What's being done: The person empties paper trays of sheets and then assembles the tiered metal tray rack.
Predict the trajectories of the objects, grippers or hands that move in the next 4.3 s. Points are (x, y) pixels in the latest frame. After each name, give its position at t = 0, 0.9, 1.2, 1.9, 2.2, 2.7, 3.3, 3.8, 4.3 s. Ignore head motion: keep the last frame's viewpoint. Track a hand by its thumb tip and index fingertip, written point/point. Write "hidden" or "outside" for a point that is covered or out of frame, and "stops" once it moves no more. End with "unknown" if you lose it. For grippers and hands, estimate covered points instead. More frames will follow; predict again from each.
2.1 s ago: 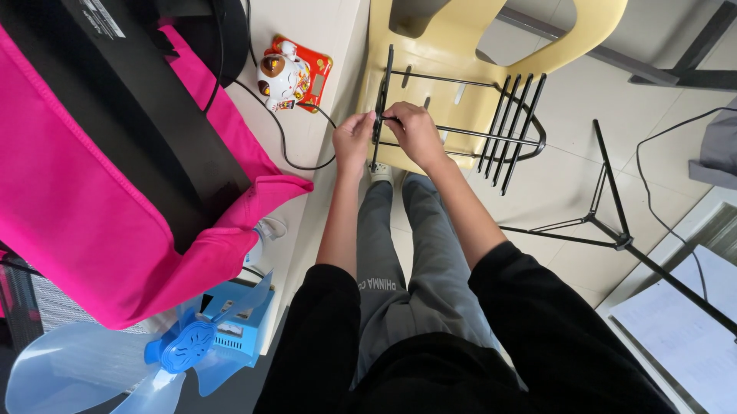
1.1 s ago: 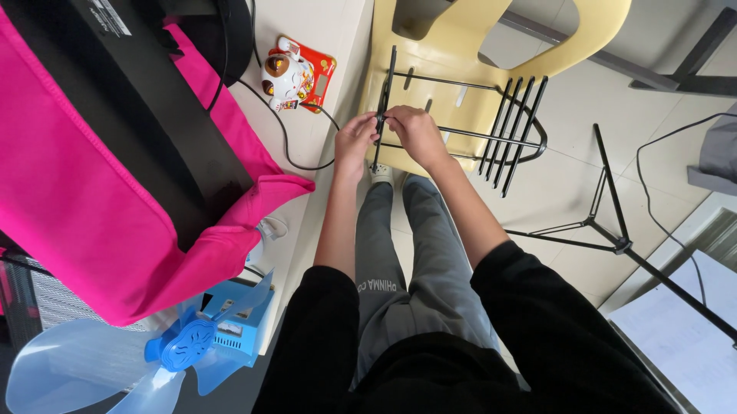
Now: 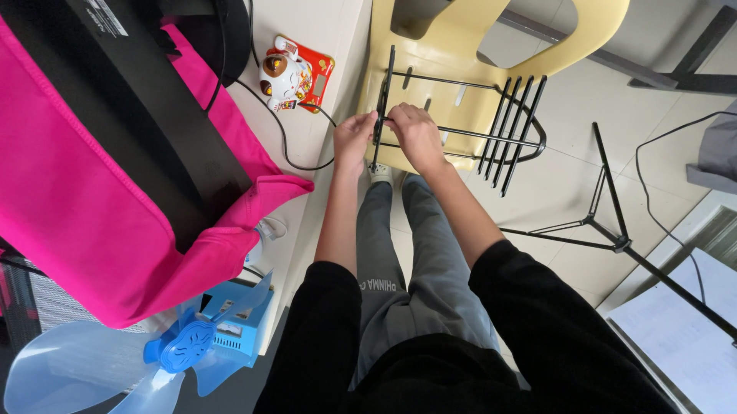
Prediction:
black metal tiered tray rack: (453, 125) (457, 124) (457, 126) (455, 127) (455, 128) (453, 125) (455, 125) (464, 140) (451, 127)
left hand: (375, 113)/(376, 117) (377, 114)/(380, 117) (378, 114)/(381, 117) (379, 113)/(381, 117) (376, 112)/(379, 114) (377, 114)/(377, 115) (382, 119)/(385, 123) (401, 179)/(407, 184) (457, 229)/(455, 215)
right hand: (386, 124)/(394, 120) (386, 119)/(396, 120) (388, 116)/(395, 126) (386, 119)/(396, 116) (387, 120)/(395, 115) (393, 122)/(395, 117) (417, 135)/(419, 111) (446, 167)/(445, 154) (447, 172)/(447, 154)

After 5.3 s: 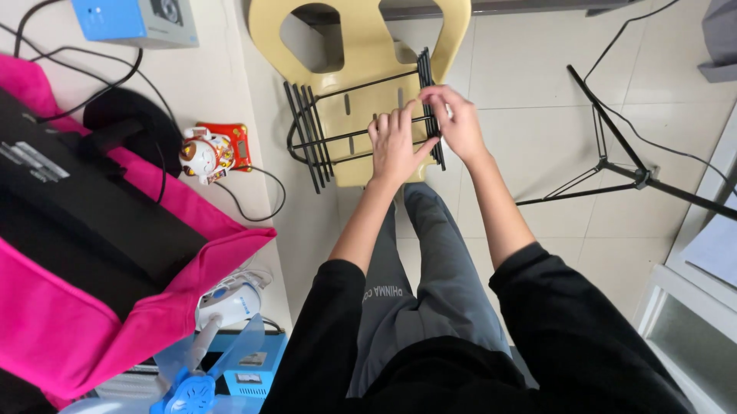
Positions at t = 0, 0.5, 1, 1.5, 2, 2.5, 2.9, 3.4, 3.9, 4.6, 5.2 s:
left hand: (435, 139)/(412, 101) (437, 125)/(435, 96) (437, 124)/(432, 100) (439, 125)/(434, 98) (438, 127)/(432, 97) (422, 124)/(413, 123) (422, 119)/(412, 117) (420, 120)/(412, 119) (422, 121)/(412, 114) stops
right hand: (433, 96)/(425, 94) (441, 117)/(435, 111) (436, 117)/(437, 115) (439, 115)/(431, 120) (440, 117)/(439, 122) (434, 121)/(431, 115) (432, 122)/(430, 119) (438, 117)/(434, 116) stops

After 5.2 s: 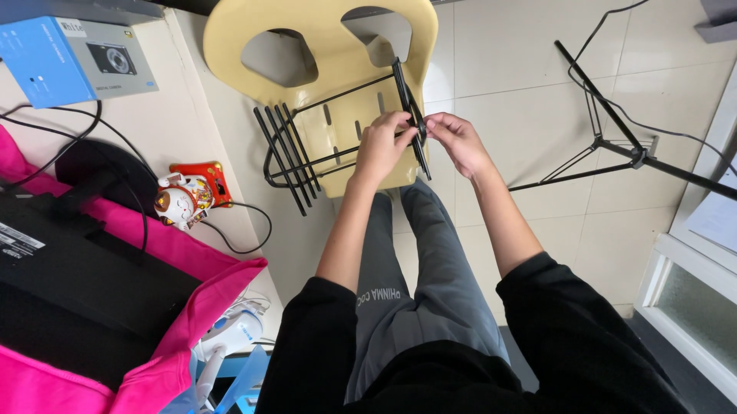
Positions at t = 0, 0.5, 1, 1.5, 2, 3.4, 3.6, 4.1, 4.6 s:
right hand: (431, 122)/(423, 123) (428, 129)/(423, 123) (428, 129)/(422, 125) (425, 128)/(423, 122) (423, 128)/(421, 124) (435, 119)/(433, 121) (441, 118)/(438, 118) (434, 118)/(428, 120) (433, 118)/(428, 122)

